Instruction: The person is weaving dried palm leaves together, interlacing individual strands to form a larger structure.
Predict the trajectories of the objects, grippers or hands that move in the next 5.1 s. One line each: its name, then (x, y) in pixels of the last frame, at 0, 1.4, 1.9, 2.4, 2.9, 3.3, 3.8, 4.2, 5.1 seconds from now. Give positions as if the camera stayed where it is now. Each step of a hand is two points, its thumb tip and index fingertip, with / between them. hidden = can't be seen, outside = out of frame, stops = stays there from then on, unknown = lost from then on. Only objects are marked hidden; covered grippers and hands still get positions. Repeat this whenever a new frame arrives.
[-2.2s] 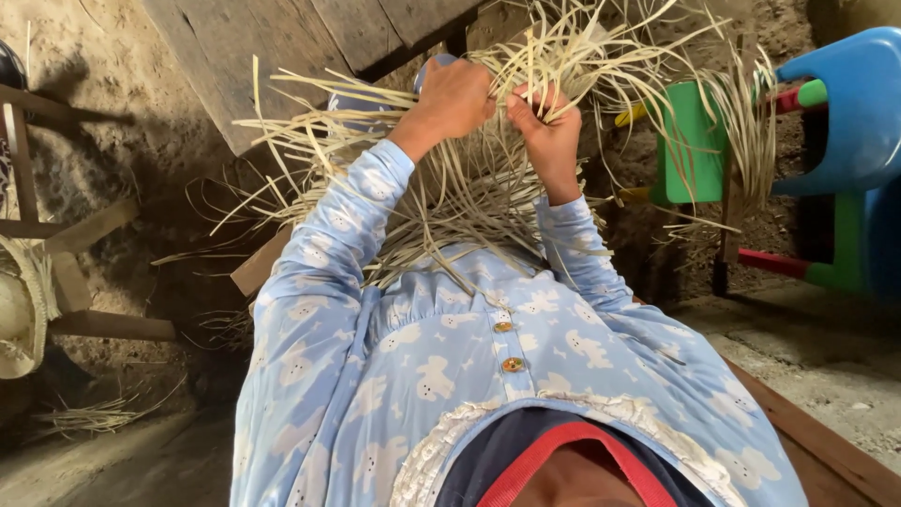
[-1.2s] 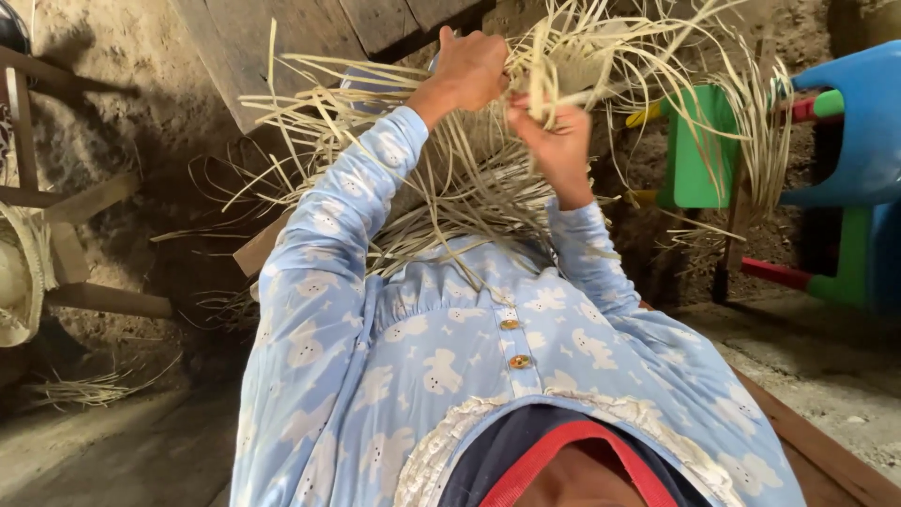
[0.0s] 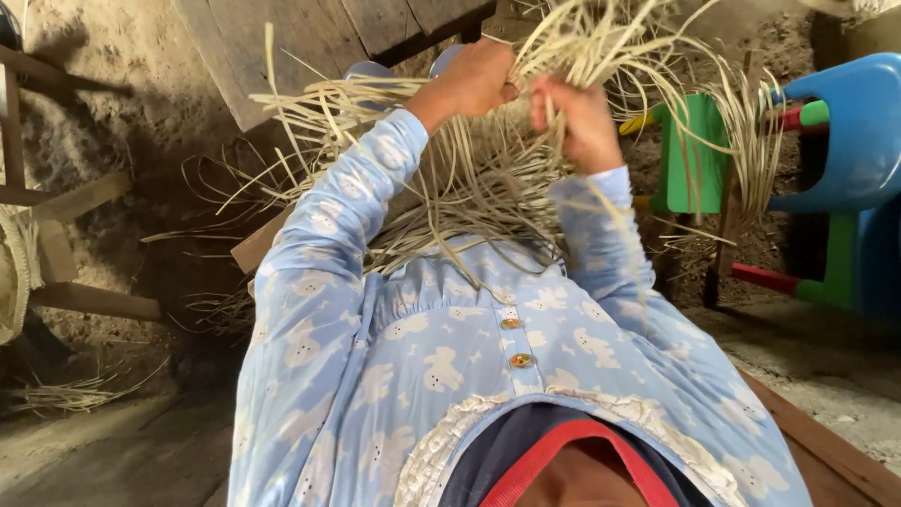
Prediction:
left hand: (515, 92)/(503, 87) (539, 29)/outside (526, 58)/(492, 52) (519, 88)/(500, 77) (510, 68)/(491, 72) (515, 83)/(496, 80) (508, 75)/(495, 74) (519, 90)/(506, 69) (522, 74)/(499, 72)
right hand: (534, 81)/(532, 92) (533, 70)/(539, 72) (534, 61)/(538, 68) (533, 62)/(535, 66) (527, 102)/(524, 101) (518, 110)/(521, 110) (520, 97)/(531, 129) (552, 56)/(552, 66) (511, 105)/(515, 100)

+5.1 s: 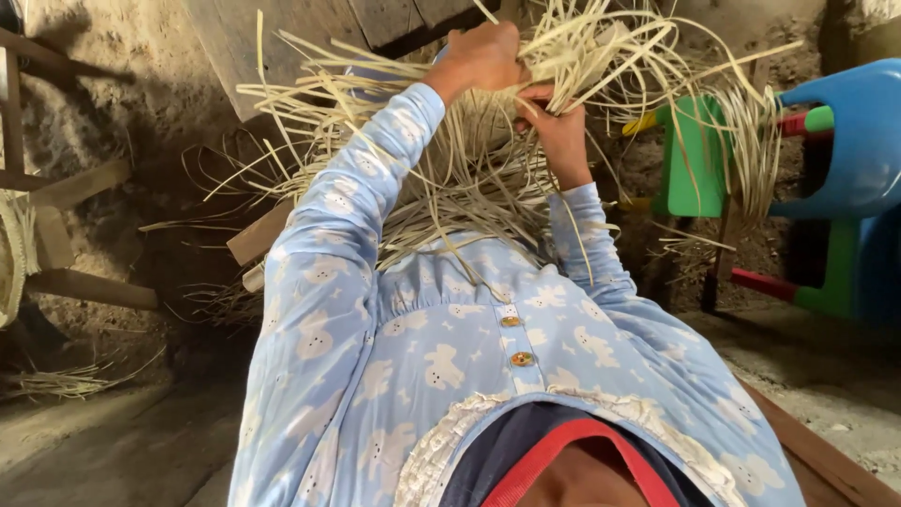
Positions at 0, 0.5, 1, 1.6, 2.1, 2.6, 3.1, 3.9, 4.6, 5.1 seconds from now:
partly woven palm leaf piece: (481, 132) (486, 124) (491, 122) (481, 135) (476, 139) (465, 139) (451, 148) (435, 152) (483, 149) (481, 146)
left hand: (528, 69)/(505, 67) (519, 66)/(500, 62) (519, 69)/(500, 65) (524, 70)/(493, 73) (549, 19)/(529, 16) unknown
right hand: (516, 100)/(520, 95) (745, 148)/(625, 83) outside (542, 116)/(535, 115) (511, 103)/(520, 98) (530, 93)/(524, 84) (485, 89)/(475, 79) (502, 96)/(497, 90) (557, 95)/(547, 80) (547, 82)/(550, 99)

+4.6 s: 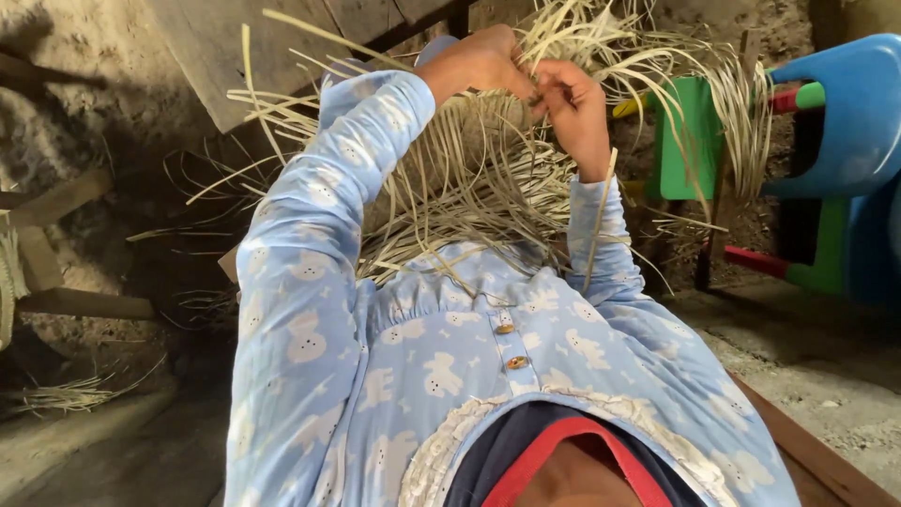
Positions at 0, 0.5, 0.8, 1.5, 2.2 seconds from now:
partly woven palm leaf piece: (472, 144) (469, 140) (465, 139) (465, 138) (453, 141)
left hand: (528, 91)/(510, 78) (544, 49)/(513, 38) (537, 46)/(504, 35) (519, 22)/(508, 4) (284, 26)/(275, 43)
right hand: (545, 84)/(534, 69) (535, 69)/(538, 88) (527, 71)/(534, 78) (562, 71)/(553, 80) (540, 83)/(533, 83)

